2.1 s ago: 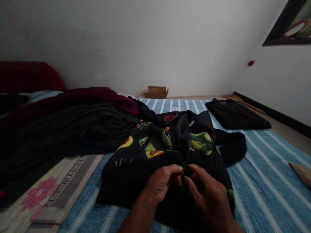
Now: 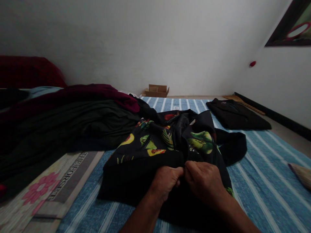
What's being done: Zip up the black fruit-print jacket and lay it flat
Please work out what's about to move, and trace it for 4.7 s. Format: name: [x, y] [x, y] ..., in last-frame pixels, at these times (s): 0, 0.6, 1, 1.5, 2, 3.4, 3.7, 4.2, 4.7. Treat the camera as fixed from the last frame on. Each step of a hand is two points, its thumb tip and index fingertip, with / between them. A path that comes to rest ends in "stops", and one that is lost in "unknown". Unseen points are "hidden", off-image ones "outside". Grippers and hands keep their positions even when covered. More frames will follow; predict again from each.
left hand: [183, 172]/[180, 184] [185, 172]/[181, 185] [187, 169]/[183, 183] [187, 172]/[182, 185] [187, 174]/[184, 185] [183, 172]/[180, 185] [182, 178]/[179, 191] [181, 189]/[176, 206] [183, 190]/[176, 211]
right hand: [190, 168]/[189, 176] [190, 168]/[190, 178] [192, 166]/[192, 174] [191, 168]/[193, 178] [192, 169]/[191, 175] [189, 168]/[190, 174] [189, 173]/[190, 181] [188, 183]/[187, 192] [188, 188]/[187, 197]

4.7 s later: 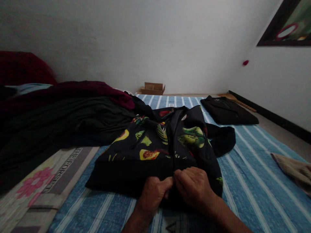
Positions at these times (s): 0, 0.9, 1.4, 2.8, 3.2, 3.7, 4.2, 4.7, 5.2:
left hand: [175, 179]/[167, 197] [174, 179]/[168, 194] [173, 179]/[169, 195] [170, 183]/[166, 204] [170, 183]/[166, 205] [172, 184]/[168, 206] [171, 185]/[167, 208] [170, 186]/[163, 208] [168, 191]/[162, 212]
right hand: [179, 177]/[178, 184] [178, 180]/[176, 186] [172, 199]/[170, 210] [175, 181]/[174, 211] [174, 183]/[174, 210] [174, 182]/[172, 210] [174, 184]/[172, 213] [173, 190]/[169, 219] [176, 200]/[172, 202]

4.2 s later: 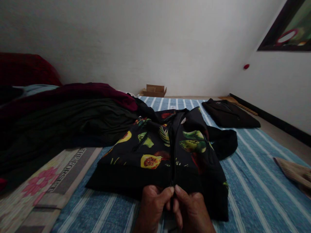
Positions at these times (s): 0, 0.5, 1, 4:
left hand: [174, 187]/[170, 210] [173, 188]/[166, 211] [171, 194]/[164, 214] [153, 207]/[150, 219]
right hand: [177, 186]/[175, 216] [176, 192]/[172, 222] [179, 203]/[175, 204] [172, 184]/[172, 193]

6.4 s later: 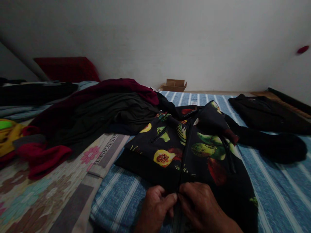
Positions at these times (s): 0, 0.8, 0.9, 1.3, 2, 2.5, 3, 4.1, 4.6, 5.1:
left hand: [176, 194]/[173, 204] [181, 193]/[177, 201] [182, 192]/[178, 199] [182, 192]/[176, 202] [180, 192]/[172, 207] [180, 192]/[173, 206] [181, 192]/[177, 204] [179, 192]/[173, 207] [179, 193]/[174, 207] [179, 190]/[177, 203]
right hand: [183, 197]/[181, 202] [184, 192]/[181, 195] [185, 192]/[182, 196] [185, 194]/[181, 196] [186, 190]/[182, 198] [185, 189]/[183, 198] [187, 189]/[185, 194] [187, 190]/[185, 194] [189, 184]/[187, 188] [189, 185]/[190, 190]

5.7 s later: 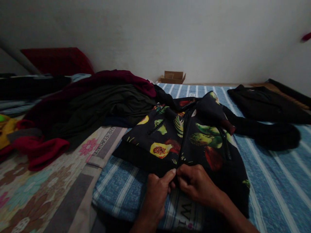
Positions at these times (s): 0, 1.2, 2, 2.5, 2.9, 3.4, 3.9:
left hand: [176, 167]/[175, 183] [179, 152]/[179, 153] [174, 168]/[171, 179] [174, 168]/[169, 181] [177, 169]/[176, 179] [177, 171]/[175, 184] [177, 172]/[174, 186]
right hand: [183, 179]/[182, 185] [179, 169]/[177, 176] [176, 177]/[178, 185] [177, 187]/[177, 192] [183, 175]/[176, 169] [181, 174]/[177, 175] [180, 178]/[179, 178]

